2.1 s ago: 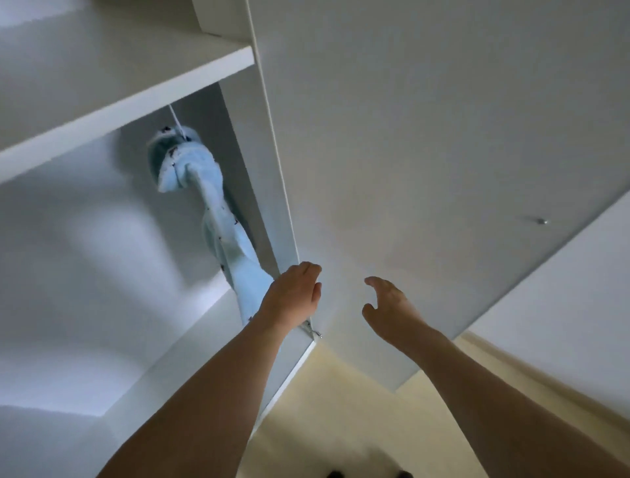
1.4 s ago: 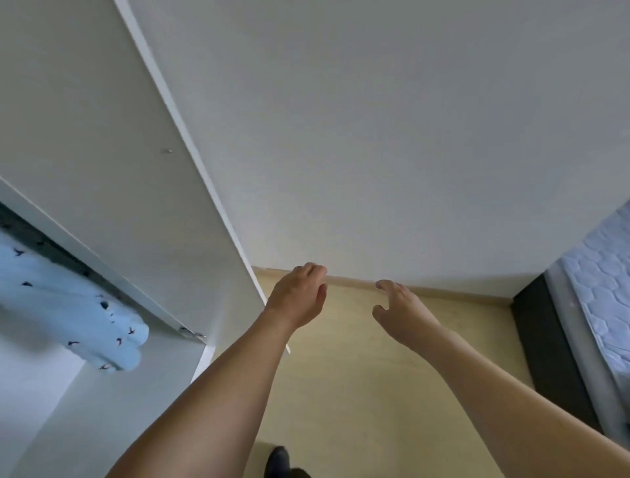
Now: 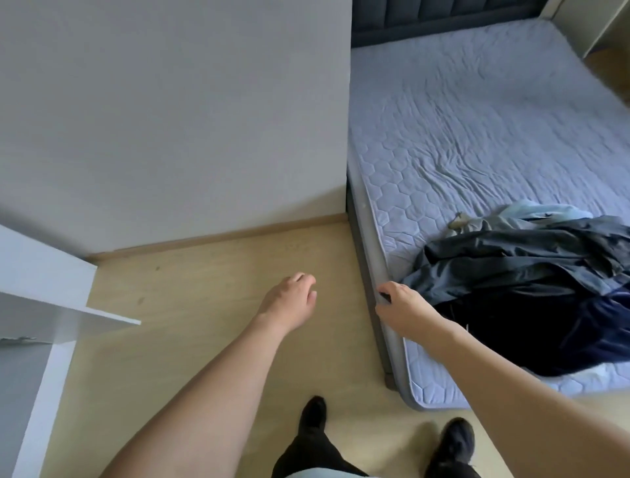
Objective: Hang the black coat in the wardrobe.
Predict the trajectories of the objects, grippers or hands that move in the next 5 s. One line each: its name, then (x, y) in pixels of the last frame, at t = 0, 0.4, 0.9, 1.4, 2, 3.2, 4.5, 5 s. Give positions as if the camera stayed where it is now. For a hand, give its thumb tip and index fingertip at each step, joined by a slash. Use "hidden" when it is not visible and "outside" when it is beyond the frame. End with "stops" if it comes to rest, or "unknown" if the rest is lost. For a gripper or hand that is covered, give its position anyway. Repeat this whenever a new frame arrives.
black coat: (522, 261) (522, 261) (522, 261) (522, 261) (522, 261) (559, 225) (406, 305) outside
left hand: (313, 289)/(313, 280) (438, 320)/(431, 310) (563, 305)/(552, 298) outside/(627, 263) (590, 292)/(610, 272) outside unknown
right hand: (381, 304)/(380, 291) (531, 319)/(516, 303) outside outside outside outside unknown

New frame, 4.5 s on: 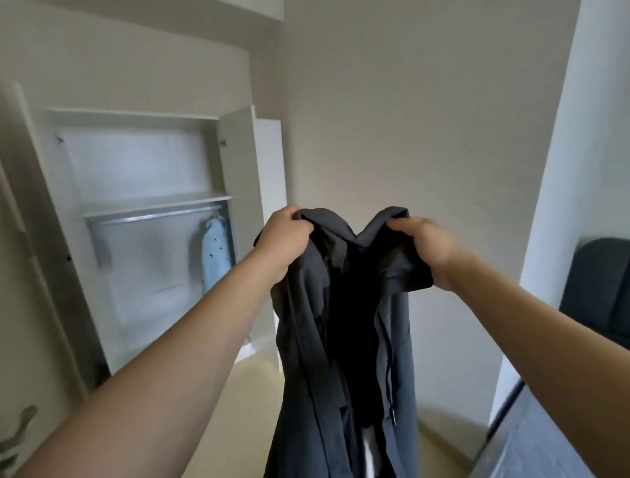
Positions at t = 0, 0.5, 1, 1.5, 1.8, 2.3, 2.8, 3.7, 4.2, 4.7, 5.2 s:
black coat: (346, 340) (246, 312) (232, 279) (215, 263) (197, 255) (193, 249) (187, 247) (159, 260) (158, 261) (165, 263) (173, 264)
white wire hanger: hidden hidden hidden hidden hidden hidden hidden hidden hidden (110, 235) (136, 235)
left hand: (304, 230)/(315, 227) (204, 221)/(215, 216) (191, 211)/(199, 212) (179, 214)/(188, 205) (166, 207)/(173, 206) (173, 202)/(177, 203) (162, 206)/(165, 205) (108, 247)/(108, 247) (105, 246)/(105, 247) (110, 236)/(113, 237) (134, 240)/(134, 238)
right hand: (386, 223)/(380, 234) (263, 215)/(261, 224) (209, 203)/(224, 202) (201, 217)/(202, 222) (184, 212)/(187, 215) (181, 217)/(184, 218) (176, 218)/(179, 219) (148, 228)/(153, 228) (147, 229)/(152, 229) (151, 231)/(156, 232) (166, 230)/(170, 229)

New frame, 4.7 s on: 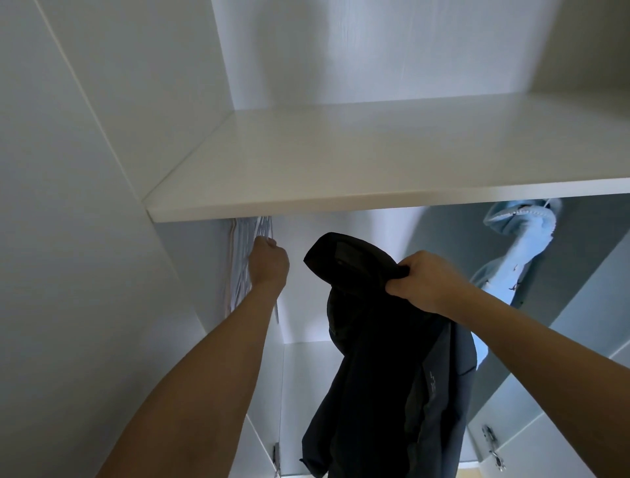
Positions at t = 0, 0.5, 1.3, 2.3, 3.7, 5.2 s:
black coat: (394, 365) (442, 415) outside outside outside outside
white wire hanger: (270, 241) (339, 319) (509, 407) (562, 405) hidden outside
left hand: (267, 248)/(275, 246) (330, 331)/(332, 341) (542, 434)/(566, 468) outside unknown
right hand: (389, 284)/(405, 292) (453, 308)/(476, 317) outside outside outside outside

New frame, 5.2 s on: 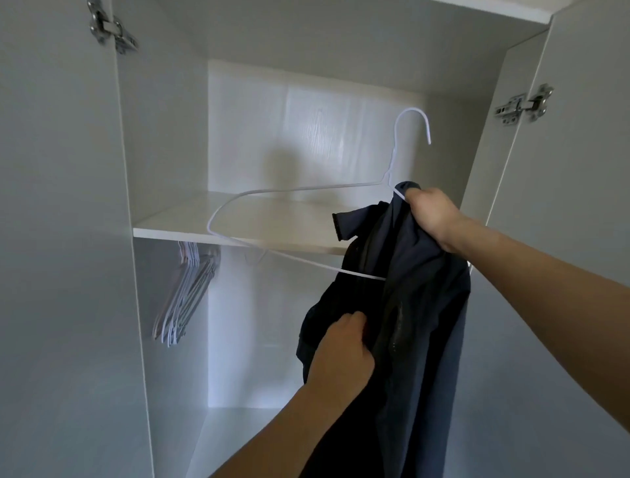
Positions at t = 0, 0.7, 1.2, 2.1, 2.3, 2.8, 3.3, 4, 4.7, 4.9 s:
black coat: (399, 340) (393, 350) (388, 364) (371, 373) (366, 372) (353, 373) (360, 372) (350, 401) (320, 422) (319, 413)
white wire hanger: (364, 217) (417, 246) (400, 268) (370, 267) (376, 268) (399, 253) (397, 245) (378, 283) (346, 312) (338, 308)
left hand: (361, 335)/(366, 333) (308, 280)/(311, 285) (304, 253)/(308, 265) (318, 241)/(320, 257) (321, 242)/(324, 255) (312, 285)/(343, 245) (337, 258)/(342, 257) (350, 322)/(320, 328) (328, 338)/(320, 345) (320, 335)/(316, 344)
right hand: (404, 190)/(404, 214) (454, 222)/(456, 243) (446, 240)/(454, 260) (431, 280)/(405, 276) (402, 306)/(390, 282) (397, 271)/(394, 280) (393, 273)/(390, 279) (377, 312)/(369, 309) (359, 321)/(351, 315) (348, 316)/(340, 313)

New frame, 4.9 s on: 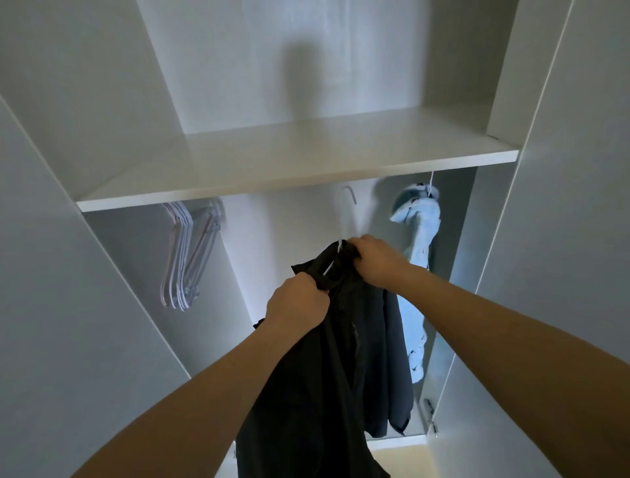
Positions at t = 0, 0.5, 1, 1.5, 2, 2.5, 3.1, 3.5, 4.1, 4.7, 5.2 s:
black coat: (330, 370) (328, 328) (308, 326) (281, 359) (272, 366) (330, 327) (380, 280) (389, 267) (405, 271) (407, 284) (397, 285)
white wire hanger: (339, 249) (331, 230) (319, 231) (271, 250) (281, 262) (338, 242) (379, 202) (395, 185) (406, 192) (406, 200) (403, 203)
left hand: (320, 285)/(315, 298) (313, 261)/(313, 265) (295, 263)/(296, 267) (245, 289)/(250, 295) (263, 295)/(260, 300) (327, 267)/(324, 274) (375, 225)/(376, 231) (394, 205)/(395, 210) (407, 213)/(409, 217) (413, 217)/(406, 220) (412, 220)/(394, 224)
right hand: (354, 255)/(345, 252) (345, 239)/(338, 240) (331, 239)/(324, 240) (285, 257)/(273, 256) (293, 266)/(286, 268) (349, 249)/(338, 243) (375, 214)/(376, 210) (405, 200)/(397, 187) (426, 231)/(418, 217) (426, 256)/(416, 240) (421, 259)/(409, 247)

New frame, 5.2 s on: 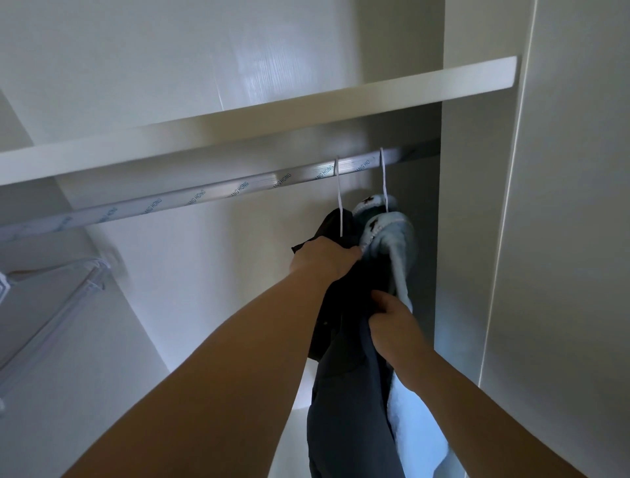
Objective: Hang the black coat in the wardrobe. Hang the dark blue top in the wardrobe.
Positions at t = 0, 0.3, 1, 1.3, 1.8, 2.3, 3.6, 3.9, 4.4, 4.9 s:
black coat: (349, 360) (346, 363) (313, 468) (313, 468) (313, 468) (313, 468) hidden hidden hidden hidden
left hand: (357, 247)/(332, 257) (345, 250)/(324, 267) (278, 387)/(271, 346) outside unknown
right hand: (376, 315)/(356, 295) (373, 318)/(352, 302) outside/(503, 407) unknown

